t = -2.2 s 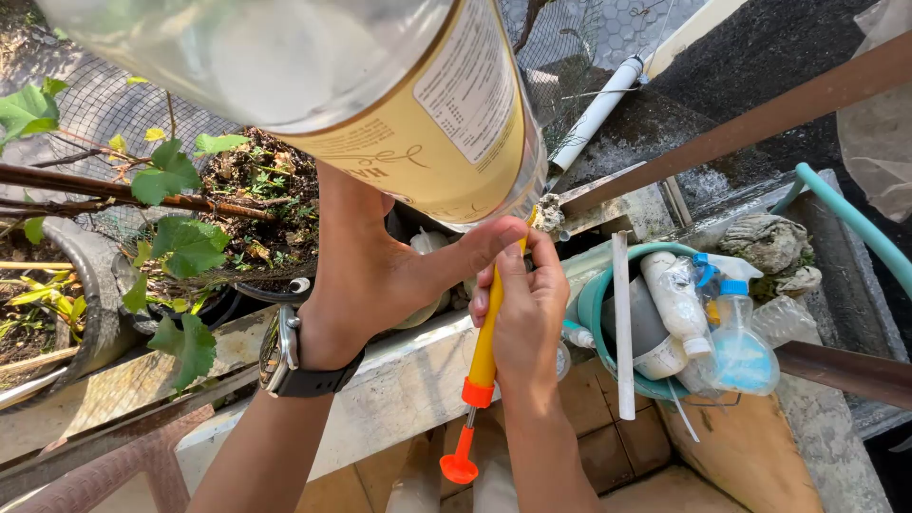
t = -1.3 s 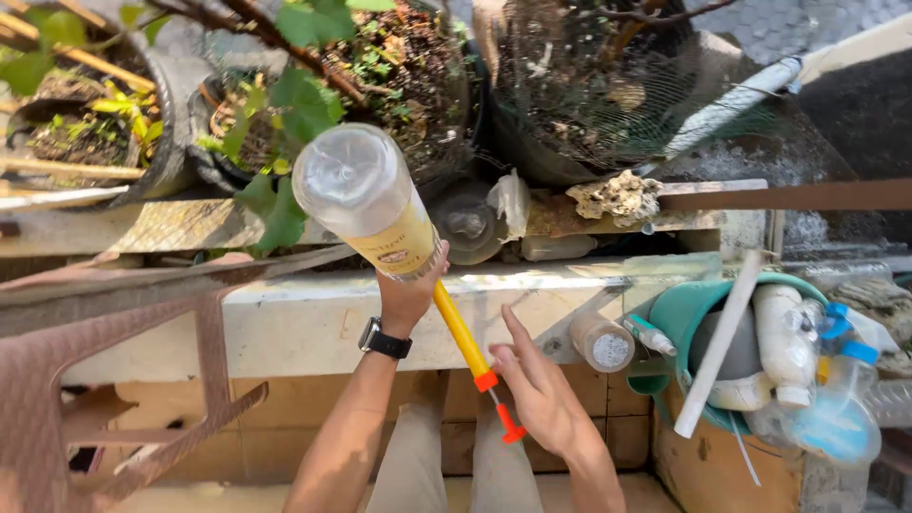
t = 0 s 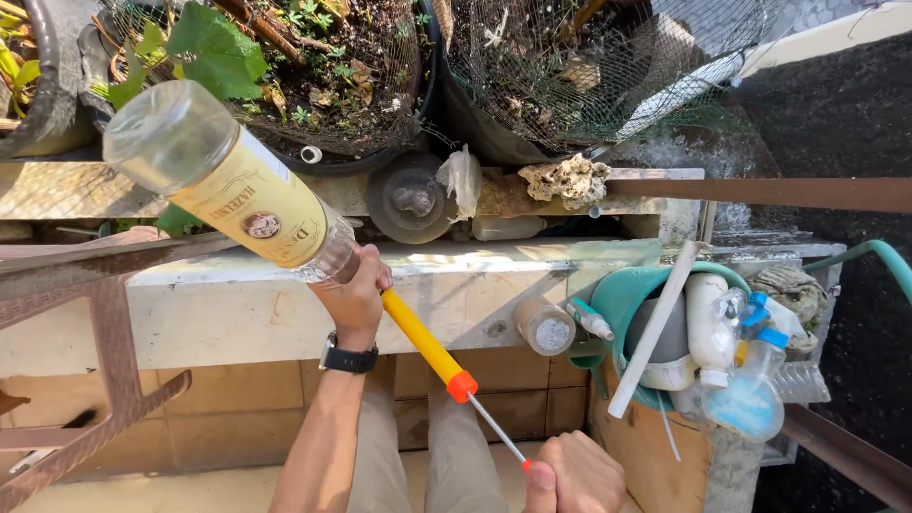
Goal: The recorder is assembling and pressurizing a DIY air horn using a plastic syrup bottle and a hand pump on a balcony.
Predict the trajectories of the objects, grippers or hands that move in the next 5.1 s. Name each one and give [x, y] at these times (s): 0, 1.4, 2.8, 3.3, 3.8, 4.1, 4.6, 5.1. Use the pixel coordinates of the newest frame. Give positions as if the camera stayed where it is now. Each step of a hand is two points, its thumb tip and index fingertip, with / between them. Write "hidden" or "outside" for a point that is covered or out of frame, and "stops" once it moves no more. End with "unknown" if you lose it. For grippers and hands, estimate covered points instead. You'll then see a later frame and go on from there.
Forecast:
clear plastic syrup bottle with yellow label: [235, 185] [127, 157] [221, 167] [183, 202] [168, 203] [225, 261] [217, 189] [232, 228]
yellow hand pump with orange handle: [425, 342] [380, 336] [427, 365] [403, 388] [420, 363] [433, 395] [415, 367] [443, 367]
left hand: [370, 249]/[358, 254] [310, 227]/[293, 227] [361, 242]/[354, 244] [353, 266]/[346, 275] [350, 256]/[344, 265] [374, 287]/[370, 291] [357, 254]/[340, 252] [385, 263]/[383, 272]
right hand: [537, 447]/[544, 473] [548, 491]/[575, 510] [545, 481]/[557, 493] [470, 472]/[492, 484] [573, 501]/[589, 506] [513, 454]/[511, 466] [557, 491]/[569, 504] [523, 422]/[529, 450]

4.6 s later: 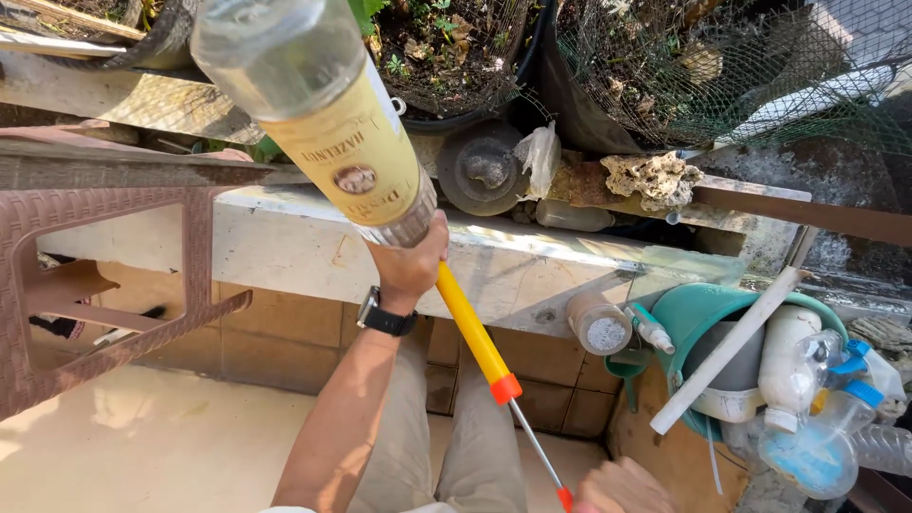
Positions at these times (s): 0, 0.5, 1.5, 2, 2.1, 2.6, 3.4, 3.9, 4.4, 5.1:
clear plastic syrup bottle with yellow label: [325, 125] [332, 166] [325, 112] [388, 115] [388, 94] [381, 115] [480, 97] [453, 112] [624, 193] [679, 359]
yellow hand pump with orange handle: [475, 335] [509, 340] [487, 327] [495, 343] [486, 321] [511, 340] [496, 321] [506, 350] [511, 437] outside
left hand: [441, 213]/[425, 208] [466, 227]/[463, 236] [453, 198]/[438, 187] [475, 214]/[463, 200] [466, 201]/[457, 189] [483, 218]/[474, 211] [500, 196]/[501, 187] [501, 234]/[498, 221] [554, 300]/[543, 311] [590, 445]/[568, 458]
right hand: [591, 485]/[600, 500] [584, 411]/[582, 439] [552, 459]/[568, 479] [546, 430]/[550, 454] [578, 462]/[587, 485] [577, 469]/[593, 496] [558, 498]/outside [542, 416]/[539, 438] outside outside

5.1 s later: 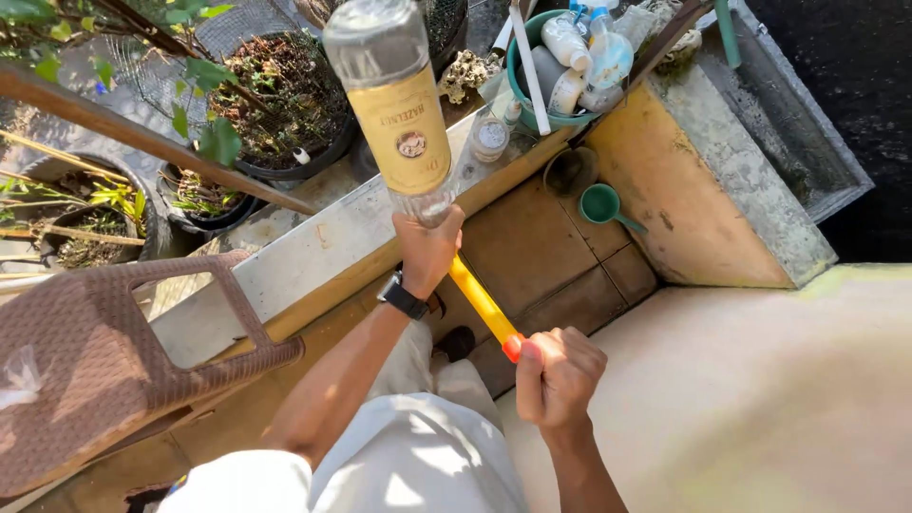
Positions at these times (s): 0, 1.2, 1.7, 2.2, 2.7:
clear plastic syrup bottle with yellow label: [399, 117] [608, 164] [830, 188] [909, 13] outside
yellow hand pump with orange handle: [484, 306] [605, 382] [758, 347] [883, 233] [887, 97]
left hand: [455, 207]/[452, 222] [608, 274]/[598, 288] [768, 262]/[756, 265] [866, 148]/[858, 157] [875, 6]/[860, 26]
right hand: [525, 339]/[520, 356] [666, 436]/[644, 452] outside outside outside

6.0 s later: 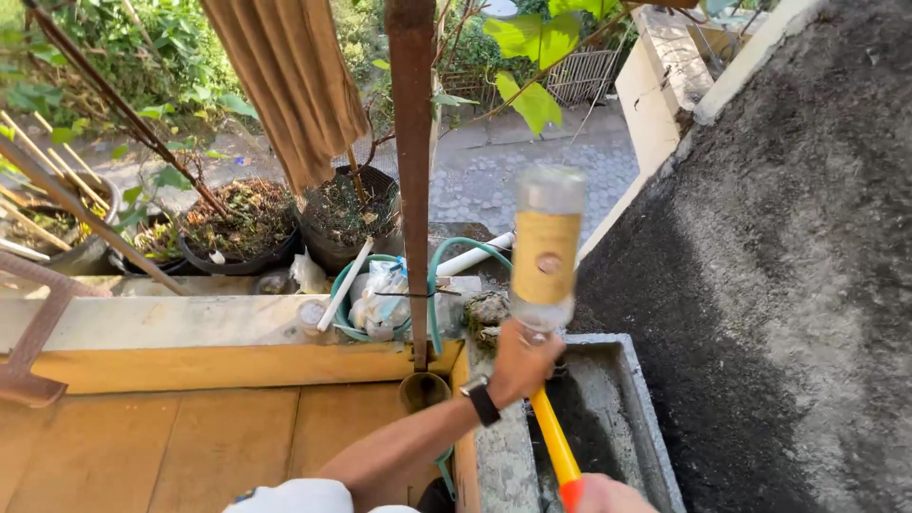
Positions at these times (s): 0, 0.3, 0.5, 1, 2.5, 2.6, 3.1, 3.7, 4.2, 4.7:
clear plastic syrup bottle with yellow label: [546, 249] [538, 222] [461, 164] [426, 71] [546, 64] [619, 64] [836, 76] [640, 260] [439, 365] [480, 330]
yellow hand pump with orange handle: [556, 442] [547, 428] [567, 392] [517, 281] [578, 256] [603, 272] [691, 328] [623, 419] outside outside
left hand: [556, 335]/[550, 342] [566, 312]/[562, 309] [583, 255]/[571, 261] [484, 148]/[468, 108] [584, 159]/[572, 80] [634, 160]/[607, 61] [802, 175]/[758, 54] [647, 315]/[610, 225] [459, 450]/[475, 393] [491, 428]/[482, 439]

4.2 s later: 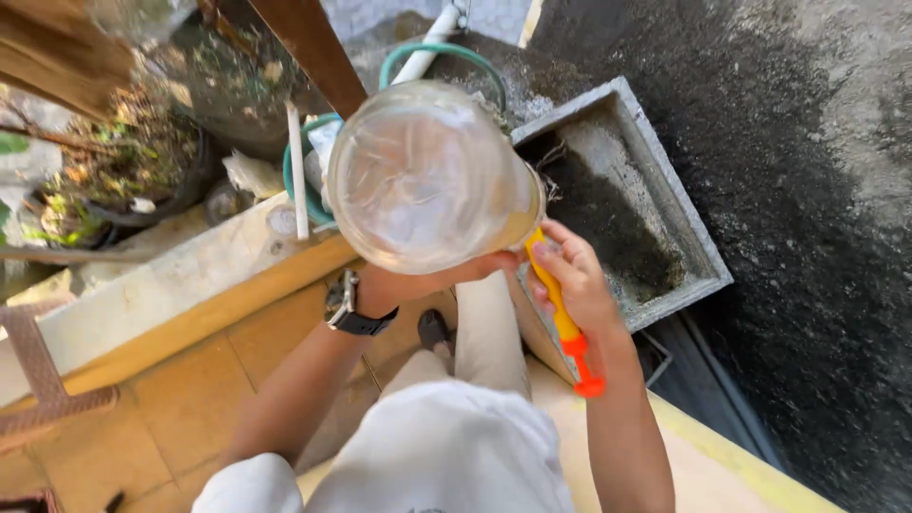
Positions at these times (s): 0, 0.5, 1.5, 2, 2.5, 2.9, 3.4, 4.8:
clear plastic syrup bottle with yellow label: [435, 178] [457, 99] outside hidden hidden hidden hidden hidden
yellow hand pump with orange handle: [559, 302] [568, 327] outside outside outside hidden hidden outside
left hand: [510, 258]/[500, 187] [527, 210]/[521, 225] outside unknown
right hand: [538, 241]/[523, 223] [586, 274]/[534, 279] outside unknown

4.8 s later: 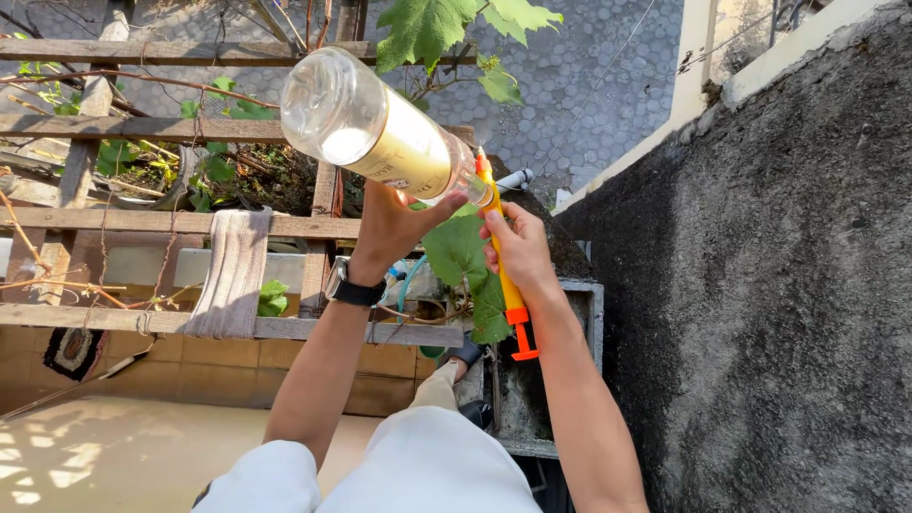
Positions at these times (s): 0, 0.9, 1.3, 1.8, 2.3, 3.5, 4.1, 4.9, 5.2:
clear plastic syrup bottle with yellow label: [378, 131] [433, 109] [411, 96] [295, 73] [181, 61] outside outside outside outside
yellow hand pump with orange handle: [503, 256] [525, 250] [516, 251] [496, 247] [430, 237] [332, 136] [320, 120] [286, 96] [278, 85]
left hand: [463, 199]/[447, 163] [500, 184]/[485, 141] [478, 167]/[458, 121] [430, 164]/[402, 121] [338, 146]/[296, 97] outside outside outside outside
right hand: [490, 212]/[479, 216] [513, 202]/[502, 206] [501, 200]/[492, 210] [481, 183]/[470, 190] [405, 175]/[399, 188] [278, 65]/[279, 89] [255, 39]/[259, 67] [238, 29]/[240, 53] [235, 21]/[237, 39]

